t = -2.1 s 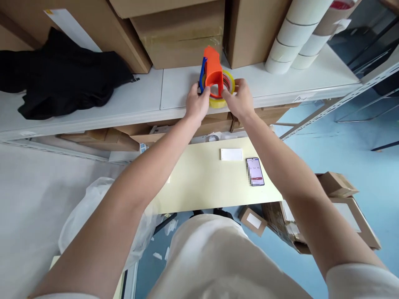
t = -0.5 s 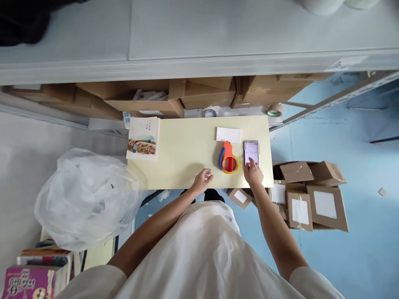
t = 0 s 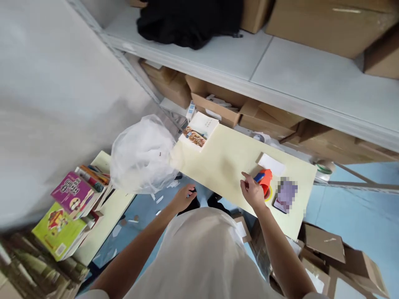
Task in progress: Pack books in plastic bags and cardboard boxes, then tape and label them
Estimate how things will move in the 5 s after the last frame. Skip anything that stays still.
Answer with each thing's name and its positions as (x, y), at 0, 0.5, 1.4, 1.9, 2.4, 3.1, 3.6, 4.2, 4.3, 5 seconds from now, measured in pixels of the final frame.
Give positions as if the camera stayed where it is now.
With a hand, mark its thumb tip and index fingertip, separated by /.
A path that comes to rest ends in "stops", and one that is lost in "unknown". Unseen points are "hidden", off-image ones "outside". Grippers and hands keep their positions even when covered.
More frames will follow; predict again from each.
small translucent plastic bag: hidden hidden hidden hidden (79, 153) (147, 171) (173, 173) (197, 158) (200, 155) (213, 150)
left hand: (196, 193)/(196, 187) (147, 212)/(150, 204) (124, 204)/(126, 198) (134, 169)/(135, 164) unknown
right hand: (243, 182)/(242, 174) (185, 190)/(183, 186) (145, 167)/(145, 163) (135, 151)/(133, 153) (130, 140)/(136, 136) (198, 174)/(198, 168) (208, 169)/(213, 159) (240, 162)/(244, 161) (239, 167)/(245, 164) (240, 172)/(245, 171)

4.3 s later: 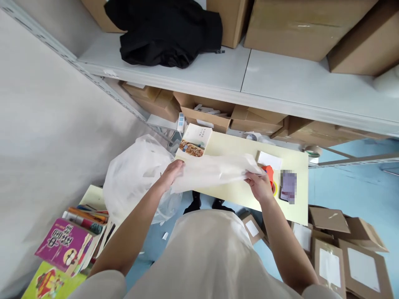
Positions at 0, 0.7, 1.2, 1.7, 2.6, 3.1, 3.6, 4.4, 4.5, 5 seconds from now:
white books with illustrated cover: (195, 142) (195, 142) (195, 142) (195, 142) (195, 142) (195, 142) (195, 139) (228, 161) (230, 171) (228, 174)
small translucent plastic bag: (215, 171) (221, 162) (217, 156) (216, 170) (212, 171) (204, 167) (202, 162) (202, 162) (202, 162) (227, 180)
left hand: (185, 165)/(184, 167) (202, 153)/(201, 155) (179, 150)/(178, 150) (188, 163)/(188, 162) (187, 172)/(185, 169) (193, 175)/(192, 165) (186, 147)/(184, 146) (212, 168)/(212, 164) (214, 177)/(214, 173) (216, 185)/(216, 173)
right hand: (248, 172)/(252, 168) (248, 175)/(252, 173) (251, 166)/(253, 168) (245, 184)/(247, 185) (238, 198)/(242, 193) (214, 180)/(220, 171) (198, 146)/(202, 145) (242, 168)/(242, 165) (243, 178)/(242, 175) (233, 189)/(243, 180)

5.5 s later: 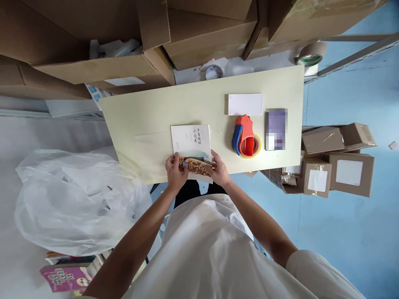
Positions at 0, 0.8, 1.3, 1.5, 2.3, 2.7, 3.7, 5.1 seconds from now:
white books with illustrated cover: (191, 150) (194, 148) (172, 151) (175, 151) (178, 149) (173, 151) (127, 150) (120, 121)
small translucent plastic bag: (193, 160) (183, 155) (169, 155) (173, 156) (177, 153) (171, 156) (130, 155) (122, 128)
left hand: (186, 167)/(178, 152) (200, 167)/(199, 149) (160, 157)/(159, 149) (160, 157)/(162, 150) (169, 166)/(160, 155) (165, 168)/(160, 154) (111, 158)/(119, 151) (133, 177)/(130, 162)
right hand: (206, 167)/(208, 151) (198, 175)/(199, 156) (167, 171)/(167, 155) (169, 170)/(168, 157) unknown

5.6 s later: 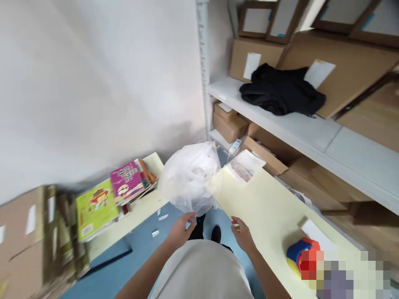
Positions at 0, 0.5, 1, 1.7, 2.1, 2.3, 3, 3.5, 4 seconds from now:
brown cardboard box with white labels: (22, 241) (22, 241) (13, 265) (26, 256) outside outside outside (47, 259) (223, 187)
left hand: (194, 222)/(197, 216) (132, 257)/(134, 248) outside outside outside outside unknown
right hand: (232, 226)/(230, 219) (175, 228)/(172, 224) (30, 296)/(30, 280) outside outside outside (26, 246)/(44, 227) (144, 236)/(163, 200) (359, 291)/(356, 279)

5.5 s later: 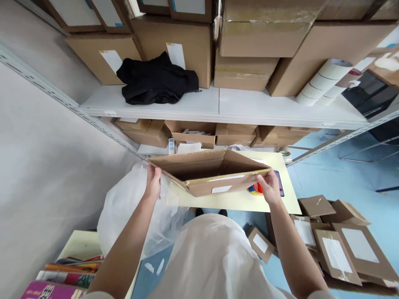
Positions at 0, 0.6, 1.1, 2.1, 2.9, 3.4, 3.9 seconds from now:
brown cardboard box with white labels: (211, 173) (209, 174) (211, 179) (207, 178) (212, 171) (209, 179) (218, 181)
left hand: (158, 167)/(159, 161) (168, 170)/(161, 161) unknown
right hand: (258, 174)/(258, 165) (252, 167)/(246, 160) (258, 173)/(251, 166) (246, 180)/(236, 169) (248, 155)/(245, 153) (247, 161)/(245, 160) (263, 172)/(261, 171)

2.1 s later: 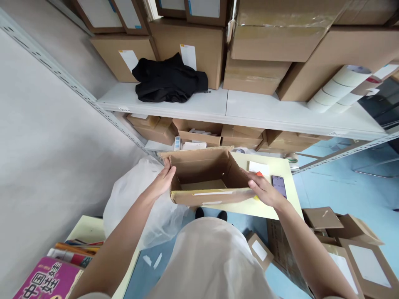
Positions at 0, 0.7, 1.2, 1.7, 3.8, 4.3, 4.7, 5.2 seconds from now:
brown cardboard box with white labels: (209, 177) (215, 171) (211, 179) (220, 181) (209, 187) (207, 185) (205, 188) (205, 190)
left hand: (174, 166)/(168, 158) (182, 167)/(169, 152) (180, 185)/(171, 161) (181, 185)/(176, 156) unknown
right hand: (247, 182)/(238, 171) (252, 158)/(249, 156) (250, 164)/(248, 163) (266, 177)/(264, 175) (229, 197)/(235, 173) (228, 190)/(225, 181) (245, 199)/(228, 189) (235, 202)/(232, 192)

